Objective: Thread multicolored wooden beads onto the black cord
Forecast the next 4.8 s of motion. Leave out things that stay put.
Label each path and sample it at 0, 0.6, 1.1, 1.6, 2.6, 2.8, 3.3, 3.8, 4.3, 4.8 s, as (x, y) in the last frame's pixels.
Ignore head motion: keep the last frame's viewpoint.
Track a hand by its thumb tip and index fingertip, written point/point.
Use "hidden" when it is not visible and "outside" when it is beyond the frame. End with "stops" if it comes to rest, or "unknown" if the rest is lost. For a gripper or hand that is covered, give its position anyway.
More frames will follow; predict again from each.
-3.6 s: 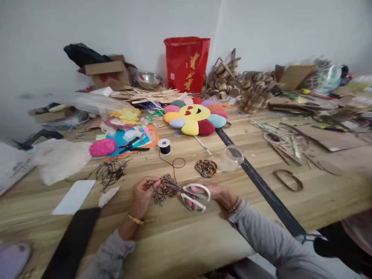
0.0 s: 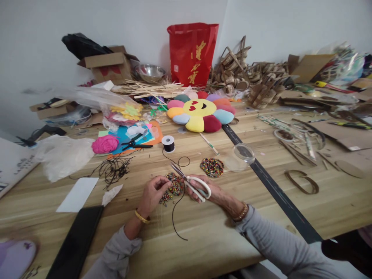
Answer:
white-handled scissors: (190, 182) (188, 183) (183, 191) (182, 192) (179, 197) (179, 197) (174, 194) (153, 176) (174, 170) (194, 191)
multicolored bead bracelet: (167, 184) (165, 183) (165, 182) (164, 182) (165, 187) (165, 188) (160, 185) (149, 178) (147, 178) (159, 177)
left hand: (171, 183)/(170, 185) (163, 182)/(164, 178) (164, 183)/(162, 177) (161, 181)/(161, 176) (163, 187)/(161, 182) (164, 187)/(162, 184) (159, 183)/(156, 180) (146, 173)/(142, 173) (144, 176)/(144, 172) (143, 172)/(155, 170)
right hand: (192, 182)/(184, 184) (188, 188)/(182, 181) (184, 202)/(179, 184) (183, 203)/(178, 184) (182, 207)/(176, 186) (183, 207)/(175, 186) (177, 201)/(169, 186) (159, 182)/(150, 173) (178, 176)/(174, 166) (199, 196)/(195, 188)

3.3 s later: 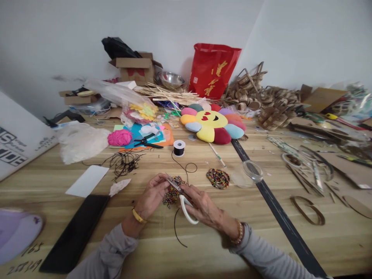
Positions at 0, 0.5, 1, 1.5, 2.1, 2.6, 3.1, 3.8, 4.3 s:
white-handled scissors: (183, 197) (167, 175) (185, 174) (200, 198) (209, 214) stops
multicolored bead bracelet: (171, 185) (160, 177) (160, 176) (173, 177) (186, 188) (199, 188) (213, 176) (216, 178) (216, 178)
left hand: (171, 183)/(168, 180) (157, 172)/(154, 170) (158, 174)/(158, 171) (159, 170)/(169, 170) (163, 174)/(182, 176) (174, 185)/(186, 183) (152, 178)/(153, 176) (139, 199)/(143, 198) (164, 192)/(165, 190)
right hand: (184, 205)/(178, 188) (170, 182)/(163, 172) (187, 180)/(184, 170) (204, 204)/(201, 196) (184, 201)/(185, 183) (200, 188)/(202, 192) (214, 179)/(213, 177) (203, 209)/(198, 195) (204, 212)/(199, 195)

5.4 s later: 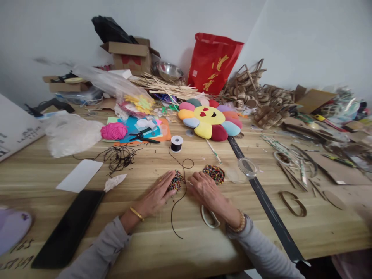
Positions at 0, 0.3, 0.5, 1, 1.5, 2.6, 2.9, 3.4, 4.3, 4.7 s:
pile of loose multicolored beads: (174, 182) (173, 186) (169, 186) (167, 188) (167, 187) (171, 188) (169, 188) (168, 188) (170, 185) (170, 185)
left hand: (175, 190)/(177, 173) (170, 181)/(173, 170) (163, 174)/(169, 167) unknown
right hand: (191, 185)/(191, 186) (186, 176)/(181, 175) (182, 173)/(178, 173) (181, 179)/(171, 179) (182, 175)/(173, 175) (182, 175)/(182, 178) (180, 174)/(181, 177) (179, 175)/(179, 177) (173, 204)/(171, 203) (189, 179)/(186, 180)

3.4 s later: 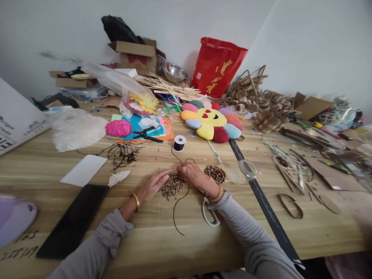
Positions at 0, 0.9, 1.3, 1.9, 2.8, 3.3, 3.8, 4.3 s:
black cord: (189, 187) (189, 187) (189, 187) (188, 178) (191, 182) (171, 201) (172, 201) (183, 175)
left hand: (169, 176)/(174, 171) (177, 196)/(171, 199) (177, 198)/(172, 200) (175, 191)/(171, 195) (174, 189)/(173, 194) (176, 189)/(175, 193) (175, 191)/(174, 196) (176, 198)/(175, 203)
right hand: (181, 173)/(181, 176) (177, 200)/(175, 200) (191, 178)/(189, 179) (193, 168)/(189, 168) (192, 179)/(193, 183) (186, 213)/(182, 212) (179, 174)/(175, 175) (199, 155)/(195, 150)

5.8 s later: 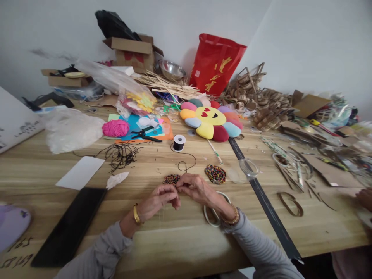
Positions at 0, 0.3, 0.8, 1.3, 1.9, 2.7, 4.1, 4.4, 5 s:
white-handled scissors: (209, 211) (209, 211) (209, 211) (209, 211) (209, 211) (209, 211) (209, 211) (211, 197) (225, 215)
black cord: (185, 170) (186, 171) (177, 164) (176, 165) (187, 170) (198, 169) (196, 176) (197, 176) (200, 181)
left hand: (178, 195)/(176, 201) (178, 192)/(177, 198) (160, 172)/(161, 175) (158, 171)/(158, 172) (168, 176)/(167, 177) (174, 185)/(172, 183) (178, 192)/(175, 191) (172, 187)/(170, 186) (165, 186)/(164, 185)
right hand: (179, 189)/(177, 190) (187, 186)/(186, 188) (179, 160)/(179, 162) (176, 162)/(175, 164) (176, 182)/(175, 185) (180, 186)/(178, 186) (204, 225)/(194, 208) (213, 208)/(209, 192) (237, 226)/(223, 211)

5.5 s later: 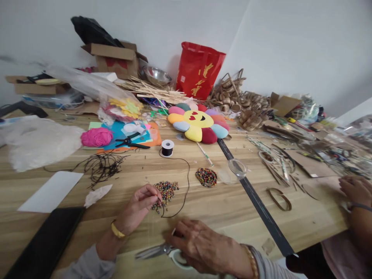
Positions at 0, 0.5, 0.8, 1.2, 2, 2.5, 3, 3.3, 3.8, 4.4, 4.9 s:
white-handled scissors: (170, 251) (159, 242) stops
black cord: (188, 191) (188, 177) (189, 177) (190, 181) stops
left hand: (158, 199)/(155, 197) (160, 192)/(156, 191) (159, 187)/(155, 187) (159, 190)/(157, 190) (158, 191)/(157, 190) (158, 192)/(157, 190) (159, 192)/(159, 190) (159, 192)/(157, 191) (159, 191)/(158, 194) (159, 192)/(157, 192) (164, 210)/(165, 213)
right hand: (182, 252)/(171, 246) (159, 200)/(162, 193) (162, 188)/(160, 188) (164, 189)/(162, 191) (166, 187)/(164, 190) (165, 188)/(164, 191) (164, 190)/(163, 192) (162, 193)/(161, 192) (164, 197)/(165, 195) (164, 190)/(163, 192) (167, 188)/(166, 190)

